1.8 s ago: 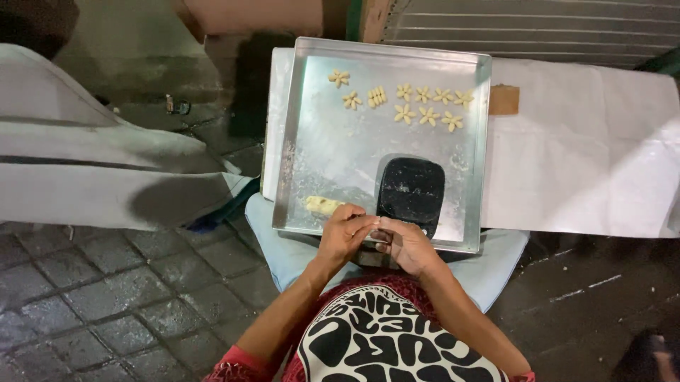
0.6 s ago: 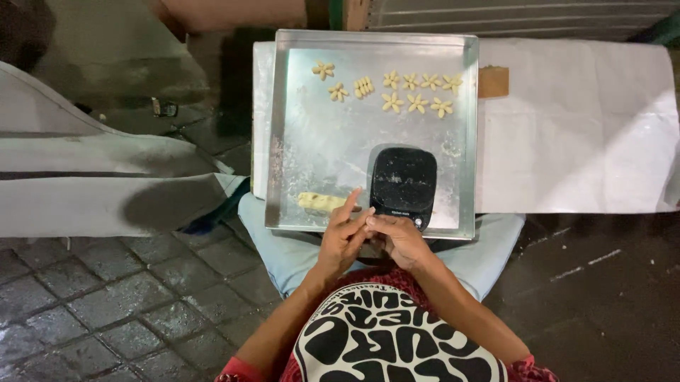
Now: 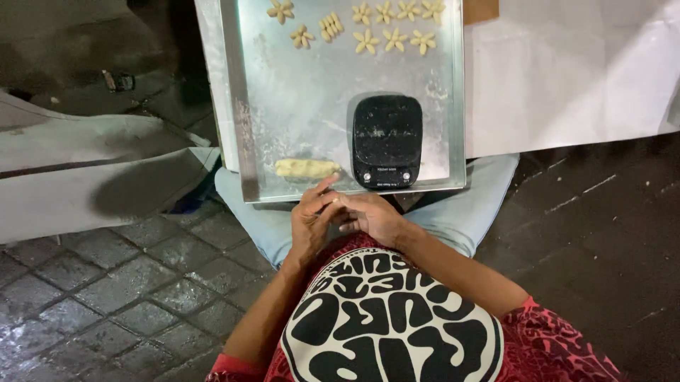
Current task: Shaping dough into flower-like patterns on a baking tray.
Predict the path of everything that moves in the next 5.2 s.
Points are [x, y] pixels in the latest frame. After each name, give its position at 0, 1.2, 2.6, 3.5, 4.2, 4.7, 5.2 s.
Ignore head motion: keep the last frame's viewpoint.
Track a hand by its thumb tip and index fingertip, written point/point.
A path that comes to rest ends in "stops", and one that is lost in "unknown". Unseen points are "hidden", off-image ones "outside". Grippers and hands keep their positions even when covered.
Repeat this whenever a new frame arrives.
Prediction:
pair of small oval dough pieces: [328, 33] [328, 33] [328, 33] hidden [322, 60] [315, 64] [315, 64]
left hand: [339, 205]/[341, 194] [307, 117]/[308, 113] [306, 40]/[303, 21] [330, 39]/[331, 33] [328, 84]/[332, 79] [316, 112]/[320, 103] [323, 134]/[323, 124]
right hand: [345, 195]/[330, 207] [512, 159]/[501, 157] [498, 155]/[493, 155] [492, 153]/[488, 155] [493, 134]/[489, 132] [450, 90]/[467, 86] [450, 89]/[469, 89]

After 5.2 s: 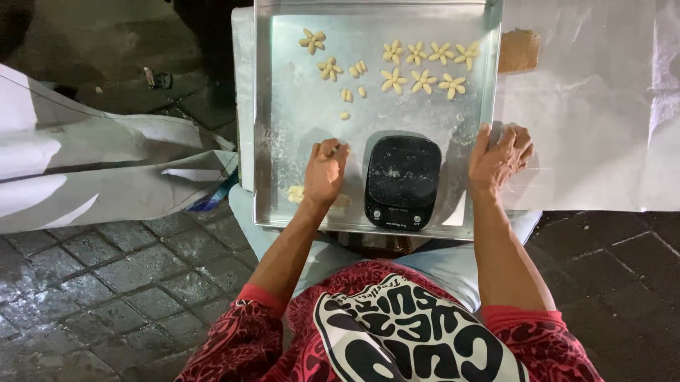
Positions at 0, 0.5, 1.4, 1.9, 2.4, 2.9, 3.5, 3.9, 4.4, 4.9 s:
left hand: [345, 160]/[347, 150] [363, 162]/[353, 131] [350, 144]/[346, 147] [356, 34]/[356, 32] [348, 70]/[353, 60] [344, 84]/[342, 82] [353, 163]/[342, 135] [357, 167]/[346, 138] [305, 138]/[310, 148] [351, 46]/[350, 46]
right hand: [481, 128]/[503, 130] [480, 130]/[501, 131] [482, 129]/[505, 127] [481, 131]/[502, 132] [480, 131]/[502, 130] [482, 131]/[503, 131] [482, 131]/[503, 131] [481, 134]/[503, 133] [461, 132]/[487, 128] [477, 135]/[498, 134]

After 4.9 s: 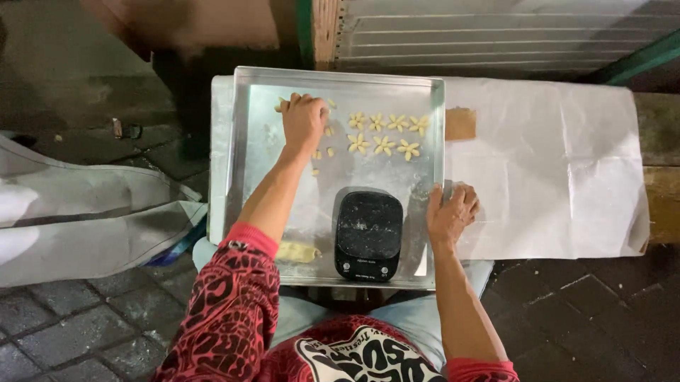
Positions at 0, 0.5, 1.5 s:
left hand: [324, 111]/[323, 111] [323, 108]/[325, 107] [334, 146]/[329, 136]

